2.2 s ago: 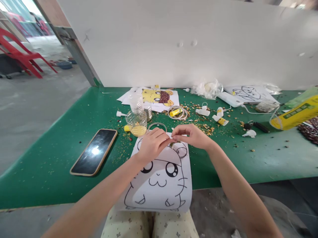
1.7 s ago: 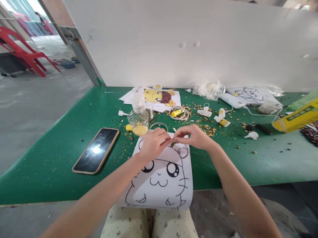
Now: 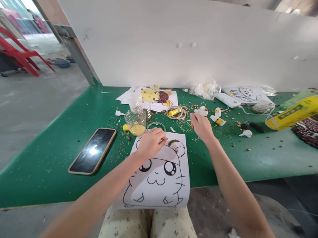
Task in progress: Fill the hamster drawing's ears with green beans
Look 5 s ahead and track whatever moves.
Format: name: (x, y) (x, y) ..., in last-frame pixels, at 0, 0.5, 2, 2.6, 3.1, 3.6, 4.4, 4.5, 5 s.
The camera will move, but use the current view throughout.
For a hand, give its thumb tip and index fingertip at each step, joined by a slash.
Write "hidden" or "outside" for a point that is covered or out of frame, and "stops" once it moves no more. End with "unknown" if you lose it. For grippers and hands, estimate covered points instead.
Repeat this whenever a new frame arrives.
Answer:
hamster line drawing sheet: (157, 171) (157, 171) (157, 171) (156, 172) (161, 167) (158, 164) (158, 167) stops
left hand: (168, 138)/(165, 142) (165, 135)/(165, 137) (159, 138)/(165, 140) (167, 136)/(166, 129) (166, 142)/(165, 136) (163, 144)/(164, 137) (164, 148)/(162, 148) stops
right hand: (191, 116)/(192, 123) (175, 140)/(175, 141) (177, 134)/(181, 136) (172, 147)/(179, 128) (171, 130)/(175, 108) (171, 131)/(168, 133) (169, 142)/(167, 143) stops

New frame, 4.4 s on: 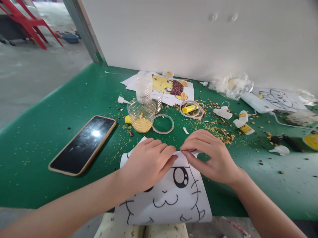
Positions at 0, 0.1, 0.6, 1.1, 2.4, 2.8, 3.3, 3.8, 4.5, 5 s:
hamster line drawing sheet: (165, 182) (165, 182) (165, 183) (165, 182) (164, 183) (165, 183) (165, 183) (165, 183) (164, 186) (166, 216)
left hand: (176, 157)/(172, 155) (176, 157)/(172, 155) (176, 157)/(172, 156) (177, 158)/(173, 156) (176, 158)/(173, 158) (176, 159)/(174, 157) (176, 158)/(174, 157) (178, 159)/(173, 159) (179, 158)/(175, 158) (172, 192)/(177, 170)
right hand: (186, 152)/(183, 153) (186, 151)/(184, 154) (186, 151)/(183, 153) (187, 153)/(185, 156) (187, 153)/(184, 156) (188, 153)/(186, 155) (188, 153)/(185, 154) (188, 151)/(184, 155) (192, 158)/(185, 155) (178, 229)/(173, 197)

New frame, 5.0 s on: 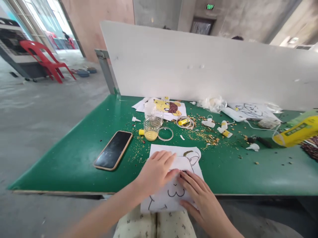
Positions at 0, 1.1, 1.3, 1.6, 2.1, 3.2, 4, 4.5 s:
hamster line drawing sheet: (173, 177) (173, 176) (171, 180) (165, 177) stops
smartphone in tan case: (114, 150) (115, 149) (120, 151) (174, 162) (180, 159) (174, 156) (129, 164) (120, 152)
left hand: (176, 168)/(177, 156) (121, 154)/(103, 141) (124, 157)/(105, 142) (176, 177)/(164, 153) (188, 188)/(164, 151) (166, 163)/(169, 154) (121, 169)/(123, 160) (110, 151)/(116, 152)
right hand: (183, 201)/(177, 178) (180, 202)/(178, 175) (179, 188)/(176, 170) (189, 162)/(175, 157) (193, 145)/(181, 146) (186, 145)/(176, 145) (187, 147)/(176, 156) (183, 152)/(183, 157)

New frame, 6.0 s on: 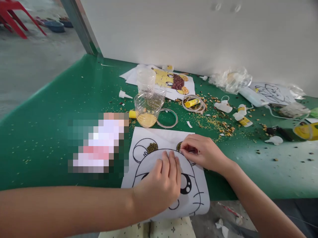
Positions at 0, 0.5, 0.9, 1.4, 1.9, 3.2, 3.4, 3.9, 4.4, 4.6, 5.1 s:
left hand: (174, 177)/(179, 159) (177, 179)/(183, 161) (177, 178)/(182, 161) (177, 178)/(183, 162) (177, 179)/(183, 162) (177, 178)/(182, 161) (177, 178)/(182, 161) (177, 178)/(183, 161) (179, 179)/(183, 162) stops

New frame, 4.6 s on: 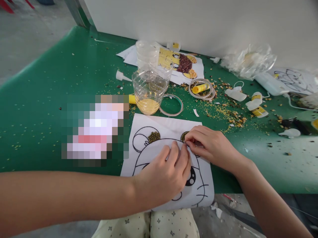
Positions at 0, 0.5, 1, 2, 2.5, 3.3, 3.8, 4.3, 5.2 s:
small white tape backing strip: hidden hidden hidden hidden hidden (187, 139) (192, 135) (223, 116) (218, 117)
right hand: (190, 142)/(188, 144) (189, 142)/(189, 144) (189, 141)/(190, 143) (189, 142)/(189, 144) (188, 142)/(189, 144) (192, 138)/(193, 141) (199, 135)/(198, 137) (229, 116)/(225, 117) (197, 143)/(189, 144)

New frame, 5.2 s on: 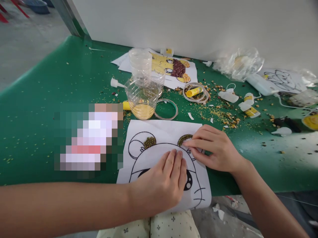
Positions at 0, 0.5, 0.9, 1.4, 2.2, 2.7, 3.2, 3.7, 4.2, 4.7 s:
right hand: (192, 147)/(185, 148) (194, 146)/(189, 146) (190, 146)/(184, 146) (188, 150)/(184, 149) (187, 153)/(182, 151) (191, 145)/(185, 144) (191, 143)/(184, 142) (190, 143)/(183, 143) (202, 121)/(204, 123) (202, 82)/(198, 80)

